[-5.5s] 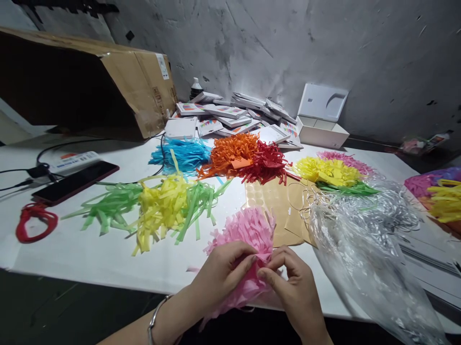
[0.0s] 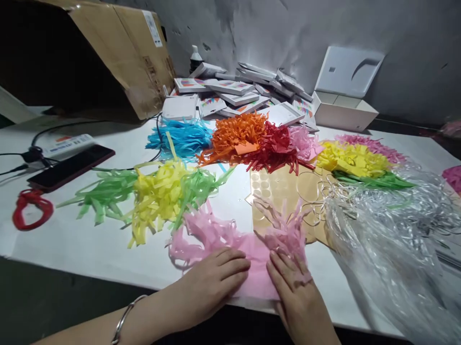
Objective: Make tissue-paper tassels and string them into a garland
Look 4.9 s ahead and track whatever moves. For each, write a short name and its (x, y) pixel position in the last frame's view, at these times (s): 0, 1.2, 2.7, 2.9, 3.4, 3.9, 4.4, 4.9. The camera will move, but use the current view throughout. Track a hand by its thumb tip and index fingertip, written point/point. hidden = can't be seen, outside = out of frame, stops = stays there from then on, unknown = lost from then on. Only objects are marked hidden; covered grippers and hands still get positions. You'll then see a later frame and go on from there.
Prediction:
pink fringed tissue sheet: (252, 259) (247, 253) (248, 261) (247, 259) (242, 255) (243, 260) stops
left hand: (236, 286)/(256, 279) (239, 242)/(235, 253) (234, 250)/(236, 255) (237, 250)/(238, 256) (224, 246)/(237, 233) (223, 254)/(231, 258) (242, 266)/(245, 271) (238, 268)/(244, 271)
right hand: (276, 285)/(266, 264) (270, 242)/(268, 253) (278, 259)/(278, 253) (265, 280)/(257, 264) (261, 271)/(253, 271) (264, 275)/(257, 269) (268, 275)/(262, 269) (272, 293)/(258, 273)

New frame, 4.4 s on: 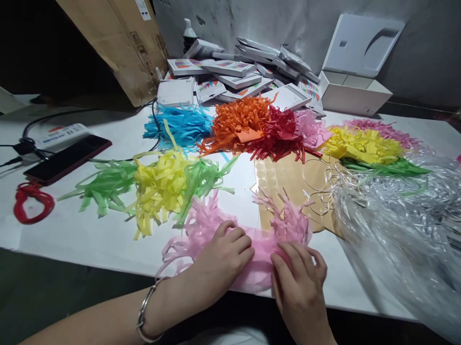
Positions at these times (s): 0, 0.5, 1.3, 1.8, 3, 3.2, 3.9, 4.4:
pink fringed tissue sheet: (256, 251) (253, 250) (249, 248) (250, 250) (249, 255) (250, 256) (249, 258) (257, 261)
left hand: (250, 255)/(253, 259) (246, 256)/(252, 259) (239, 239)/(233, 250) (242, 250)/(248, 249) (236, 254)/(237, 262) (237, 251)/(236, 257) (245, 257)/(245, 263) (244, 255)/(246, 261)
right hand: (277, 263)/(271, 258) (283, 281)/(269, 262) (273, 247)/(268, 251) (257, 258)/(252, 260) (270, 258)/(266, 261) (269, 252)/(268, 259) (259, 264)/(252, 267) (274, 263)/(268, 271)

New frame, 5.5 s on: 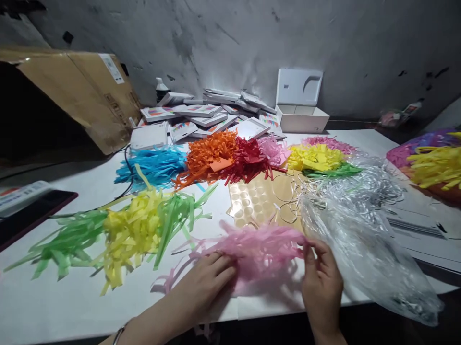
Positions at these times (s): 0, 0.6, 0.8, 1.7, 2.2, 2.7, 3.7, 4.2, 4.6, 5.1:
pink fringed tissue sheet: (267, 249) (337, 277) (315, 281) (323, 294) (328, 287) (332, 281) (332, 288) (349, 300) (326, 329) outside
pink fringed tissue sheet: (205, 264) (215, 237) (218, 229) stops
right hand: (305, 248)/(302, 243) (402, 290)/(383, 277) (380, 298)/(350, 281) (351, 287)/(369, 272) unknown

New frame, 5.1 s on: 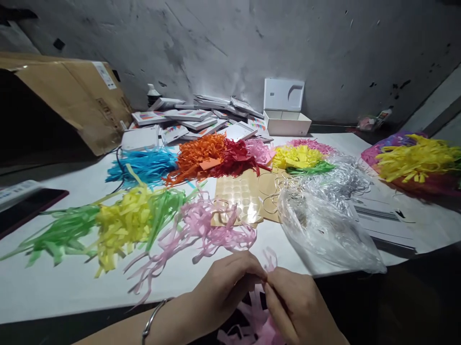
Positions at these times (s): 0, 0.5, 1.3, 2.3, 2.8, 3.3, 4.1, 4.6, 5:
pink fringed tissue sheet: (259, 316) (245, 317) (244, 309) (232, 279) (186, 254) (119, 237) stops
pink fringed tissue sheet: (202, 228) (202, 228) (202, 228) (202, 228) (202, 228) (205, 222) (214, 256) (212, 249) (223, 257)
left hand: (258, 276)/(266, 284) (239, 279)/(249, 283) (241, 267)/(240, 276) (232, 283)/(231, 284) (166, 207)/(172, 218) (178, 234)/(181, 230) (199, 269)/(208, 262) (208, 270)/(213, 280) (194, 274)/(210, 278)
right hand: (269, 285)/(271, 307) (251, 290)/(245, 294) (251, 279)/(243, 289) unknown

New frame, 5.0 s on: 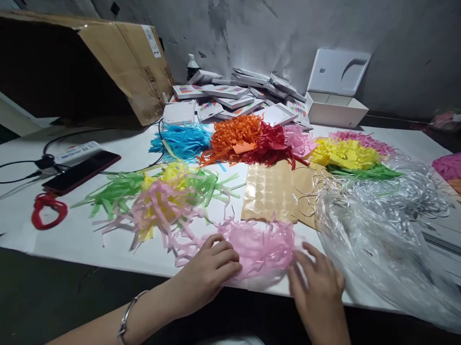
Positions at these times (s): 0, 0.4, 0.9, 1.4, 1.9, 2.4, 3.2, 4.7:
pink fringed tissue sheet: (252, 251) (253, 256) (248, 252) (246, 255) (245, 250) (248, 251) (242, 259) (240, 260)
left hand: (225, 264)/(241, 273) (234, 270)/(248, 277) (237, 296)/(249, 266) (232, 241)/(242, 222) (247, 299)/(251, 285) (238, 278)/(251, 281) (228, 272)/(239, 271) (222, 262)/(231, 263)
right hand: (298, 266)/(294, 255) (278, 282)/(263, 277) (271, 285)/(257, 276) (268, 290)/(256, 280) (252, 275)/(246, 261) (266, 283)/(259, 269) (256, 276)/(250, 285) (252, 268)/(247, 266)

